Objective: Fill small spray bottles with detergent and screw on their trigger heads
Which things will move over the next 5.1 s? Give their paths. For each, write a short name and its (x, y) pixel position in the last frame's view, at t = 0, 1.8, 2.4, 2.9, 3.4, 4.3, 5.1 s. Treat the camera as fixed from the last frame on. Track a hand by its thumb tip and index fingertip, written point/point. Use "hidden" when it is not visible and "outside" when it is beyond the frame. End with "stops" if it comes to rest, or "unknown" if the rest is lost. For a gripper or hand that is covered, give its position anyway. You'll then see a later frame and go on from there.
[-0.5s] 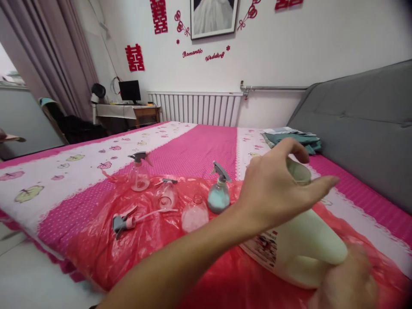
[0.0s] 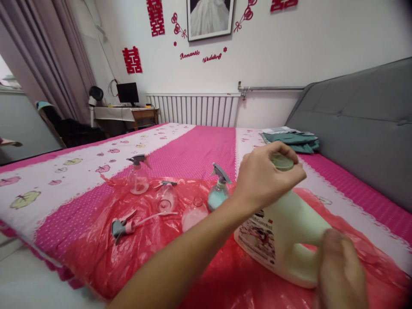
grey and pink trigger spray head: (121, 227) (120, 224) (116, 228) (112, 155) (148, 158) (172, 170) (204, 190)
left hand: (311, 170)/(297, 166) (129, 217)/(122, 218) (123, 217)/(124, 215) (123, 162)/(122, 145) (149, 159)/(153, 139) (186, 170)/(195, 163) (201, 194)/(210, 183)
right hand: (328, 227)/(316, 229) (288, 225)/(314, 230) (223, 208)/(224, 209) (222, 208)/(216, 206) (218, 207)/(213, 205) (216, 205)/(212, 201) (219, 203)/(218, 196)

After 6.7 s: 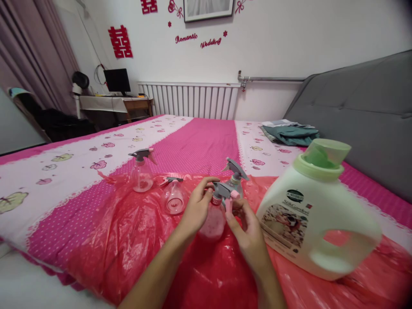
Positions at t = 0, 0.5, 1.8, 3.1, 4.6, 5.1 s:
grey and pink trigger spray head: (223, 192) (227, 195) (222, 195) (227, 204) (224, 202) (228, 204)
left hand: (215, 188)/(220, 184) (215, 187)/(217, 181) (216, 194)/(219, 195) (221, 207)/(219, 203) (219, 201)/(221, 190) (220, 200)/(222, 195)

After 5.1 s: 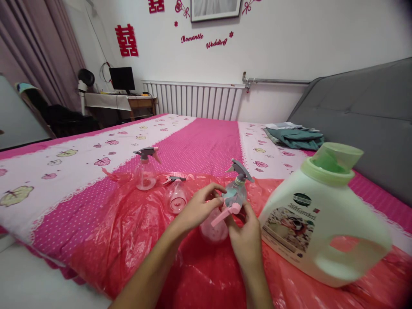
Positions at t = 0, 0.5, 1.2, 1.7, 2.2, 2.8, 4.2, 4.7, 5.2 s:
grey and pink trigger spray head: (232, 205) (234, 207) (230, 202) (234, 203) (234, 203) (234, 205) (239, 203) (238, 200) (241, 200)
left hand: (225, 200)/(227, 195) (229, 208)/(226, 203) (230, 201)/(226, 205) (227, 206)/(230, 204) (225, 207)/(229, 200) (229, 209)/(232, 201) (240, 219)/(240, 202) (239, 214)/(239, 200) (237, 213)/(236, 199)
right hand: (224, 208)/(228, 201) (224, 208)/(229, 205) (226, 206)/(226, 197) (227, 206)/(229, 198) (227, 206)/(228, 197) (229, 206)/(229, 199) (230, 205)/(237, 202) (232, 204)/(238, 199) (234, 205)/(239, 204)

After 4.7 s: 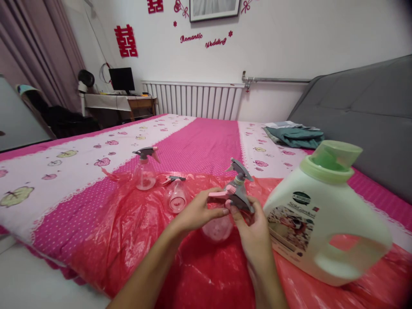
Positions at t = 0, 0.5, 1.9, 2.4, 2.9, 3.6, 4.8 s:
grey and pink trigger spray head: (238, 199) (240, 199) (239, 200) (240, 201) (236, 198) (237, 196) (230, 192)
left hand: (238, 213)/(238, 199) (236, 212)/(235, 198) (234, 217)/(235, 204) (234, 217)/(236, 206) (233, 209)/(236, 205) (235, 207)/(234, 197) (229, 201)/(231, 195)
right hand: (231, 203)/(237, 198) (233, 204)/(238, 203) (229, 206)/(231, 201) (227, 206)/(235, 205) (230, 205)/(236, 203) (233, 204)/(234, 203) (249, 201)/(245, 209)

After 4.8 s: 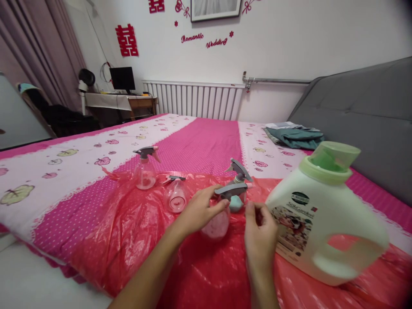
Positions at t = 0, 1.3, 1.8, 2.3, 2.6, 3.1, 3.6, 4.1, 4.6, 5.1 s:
grey and pink trigger spray head: (230, 191) (225, 195) (224, 195) (223, 201) (224, 199) (221, 199) (225, 198) (229, 198) stops
left hand: (229, 201)/(230, 195) (220, 198)/(232, 195) (218, 199)/(218, 196) (224, 197)/(218, 200) (225, 211)/(221, 204) (230, 207)/(218, 202) (230, 208)/(227, 205) (226, 205)/(231, 205) (226, 203)/(228, 199) (227, 203)/(229, 197)
right hand: (248, 201)/(245, 209) (224, 211)/(233, 217) (217, 212)/(224, 196) (207, 210)/(226, 201) (208, 210)/(228, 204) (213, 207)/(224, 202) (224, 204)/(227, 204) (224, 204)/(227, 201) (221, 202)/(228, 203) (227, 205)/(224, 200)

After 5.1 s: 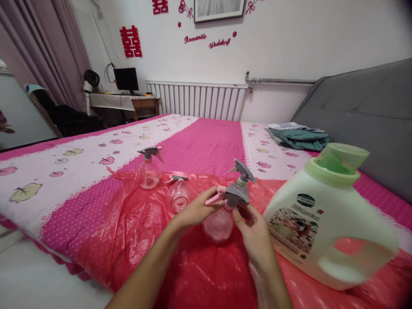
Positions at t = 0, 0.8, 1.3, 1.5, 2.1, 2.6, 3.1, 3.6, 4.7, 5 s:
left hand: (231, 204)/(233, 198) (230, 197)/(221, 197) (216, 212)/(216, 202) (230, 218)/(222, 203) (228, 211)/(227, 205) (226, 211)/(229, 208) (228, 210)/(230, 207) (228, 210)/(231, 200) (230, 209)/(231, 203) (229, 208)/(232, 205)
right hand: (231, 206)/(228, 200) (226, 206)/(233, 205) (223, 205)/(229, 203) (224, 205)/(231, 203) (234, 211)/(234, 205) (240, 205)/(240, 201) (240, 206)/(240, 205) (239, 204)/(245, 202) (241, 206)/(241, 201) (243, 205)/(242, 200)

